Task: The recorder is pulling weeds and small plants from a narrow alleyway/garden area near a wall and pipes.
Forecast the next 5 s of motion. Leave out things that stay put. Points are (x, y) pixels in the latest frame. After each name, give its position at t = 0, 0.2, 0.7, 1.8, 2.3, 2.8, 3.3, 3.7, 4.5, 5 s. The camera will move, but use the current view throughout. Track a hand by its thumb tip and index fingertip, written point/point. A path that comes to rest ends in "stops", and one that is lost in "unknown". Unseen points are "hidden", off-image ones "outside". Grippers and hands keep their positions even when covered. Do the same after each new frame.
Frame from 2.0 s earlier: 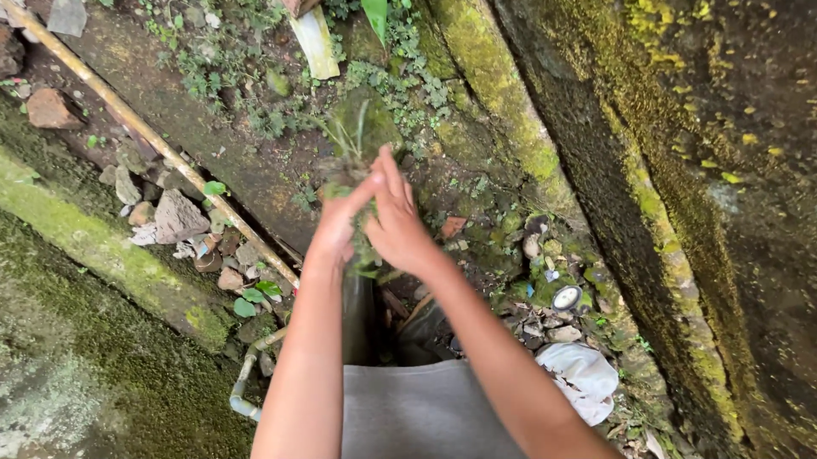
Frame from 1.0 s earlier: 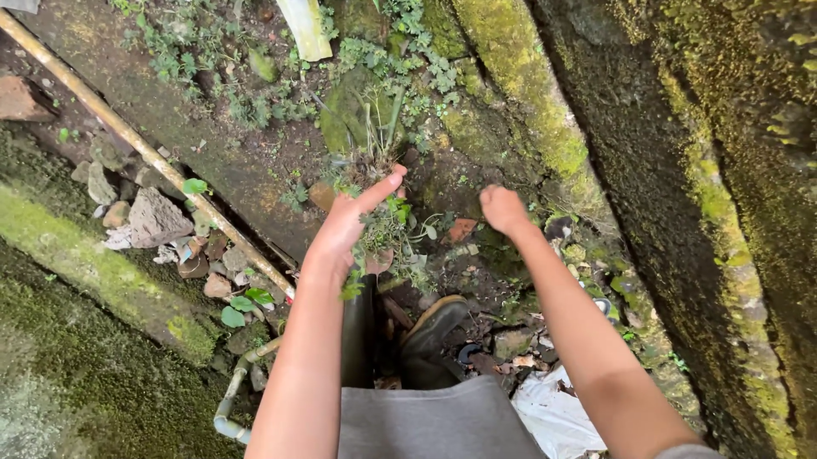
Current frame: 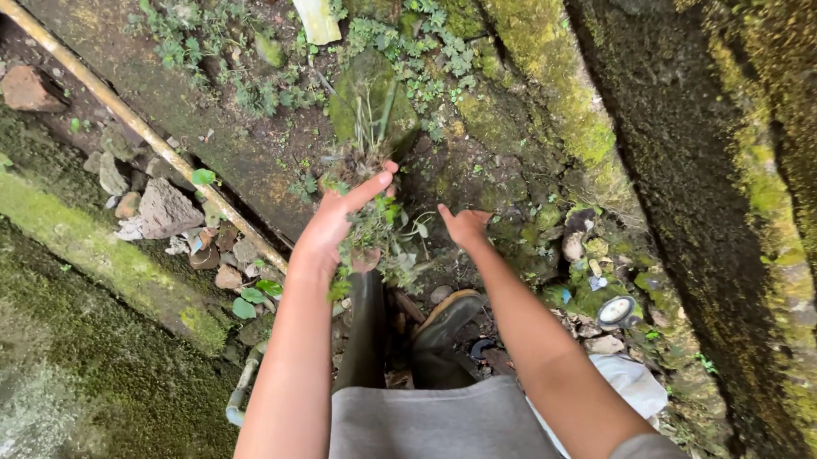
bunch of leafy weeds with roots: (373, 214) (360, 226) (344, 237) (348, 245) (357, 239) (361, 245) (385, 246) (399, 255) (523, 369) outside
left hand: (384, 179)/(339, 190) (371, 198)/(320, 207) (343, 209)/(310, 217) (350, 218)/(350, 213) (366, 210)/(359, 206) (369, 221)/(367, 216) (397, 218)/(390, 209) (407, 230)/(393, 225) (561, 344)/(543, 283) outside/(544, 363)
right hand: (440, 205)/(458, 233) (449, 211)/(455, 229) (421, 218)/(439, 238) (459, 201)/(455, 215) (448, 258)/(452, 269) (438, 257)/(446, 260) (451, 240)/(463, 266) (501, 234)/(491, 246) (577, 297)/(539, 312) outside

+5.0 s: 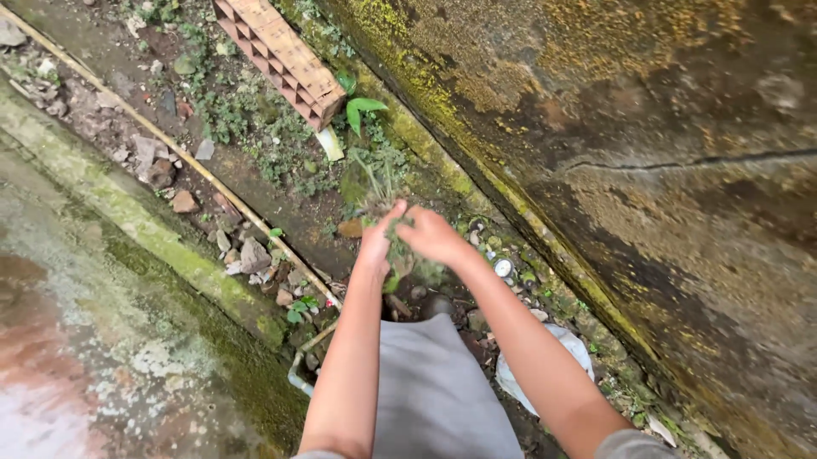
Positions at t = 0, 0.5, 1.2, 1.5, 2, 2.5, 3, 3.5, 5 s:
bunch of leafy weeds with roots: (393, 232) (454, 268) (435, 300) (404, 298) (395, 294) (393, 299) (395, 292) (399, 288) (401, 304)
left hand: (403, 206)/(402, 212) (445, 238)/(456, 235) (425, 272)/(429, 273) (398, 271)/(403, 268) (389, 271)/(394, 271) (391, 278)/(393, 285) (394, 271)/(398, 276) (394, 266)/(400, 268) (400, 286)/(397, 294)
right hand: (402, 225)/(409, 227) (464, 249)/(466, 245) (478, 248)/(468, 252) (453, 256)/(449, 262) (445, 264)/(444, 270) (420, 283)/(431, 293) (423, 271)/(426, 277) (437, 265)/(443, 268) (423, 259)/(435, 261)

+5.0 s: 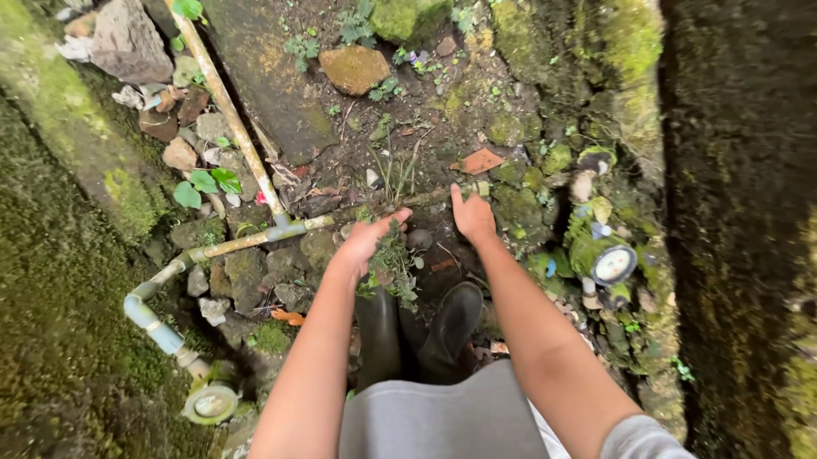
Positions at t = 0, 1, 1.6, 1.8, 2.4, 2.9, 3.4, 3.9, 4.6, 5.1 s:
bunch of leafy weeds with roots: (391, 249) (373, 222) (325, 178) (321, 176) (319, 196) (45, 171) outside outside (175, 78) (195, 56)
left hand: (406, 214)/(388, 227) (382, 183)/(369, 203) (330, 133)/(342, 158) (323, 132)/(337, 159) (292, 126)/(321, 158) outside/(156, 81) outside outside (157, 19)/(191, 22) outside/(215, 22)
right hand: (455, 186)/(470, 199) (443, 138)/(451, 153) (401, 73)/(370, 97) (389, 96)/(378, 97) (361, 112)/(363, 142) (2, 113)/(82, 55) outside outside/(368, 14) (326, 54)/(334, 58) (331, 18)/(375, 28)

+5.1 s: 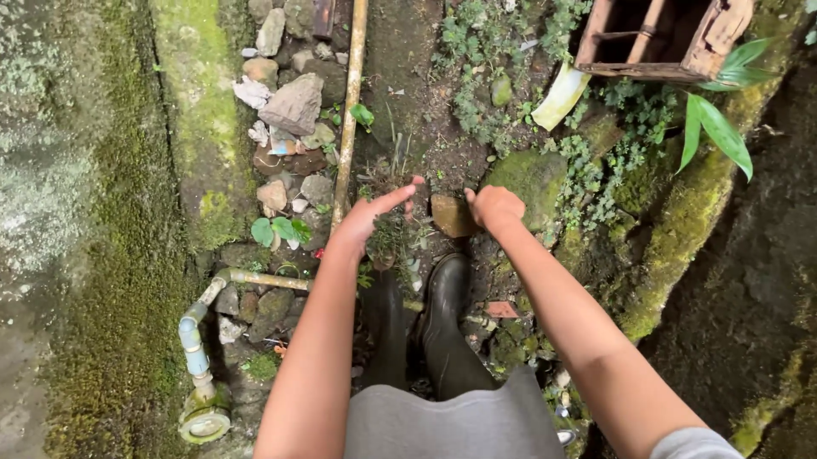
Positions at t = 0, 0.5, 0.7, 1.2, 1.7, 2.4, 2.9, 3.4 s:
bunch of leafy weeds with roots: (391, 229) (382, 225) (379, 220) (375, 224) (402, 209) (412, 196) (402, 198) (470, 217)
leafy gray-green weed clump: (475, 124) (475, 124) (475, 124) (475, 124) (475, 124) (466, 109) (466, 120) hidden
left hand: (410, 190)/(411, 205) (402, 187)/(403, 200) (397, 182)/(402, 184) (391, 188)/(397, 186) (419, 176)/(416, 191) (433, 161)/(434, 168) (418, 165)/(416, 180) (496, 166)/(472, 163)
right hand: (463, 191)/(486, 208) (451, 196)/(444, 203) (442, 169)/(453, 181) (454, 167)/(452, 171) (488, 120)/(477, 137) (480, 93)/(477, 141) (467, 116)/(457, 121) (498, 166)/(500, 188)

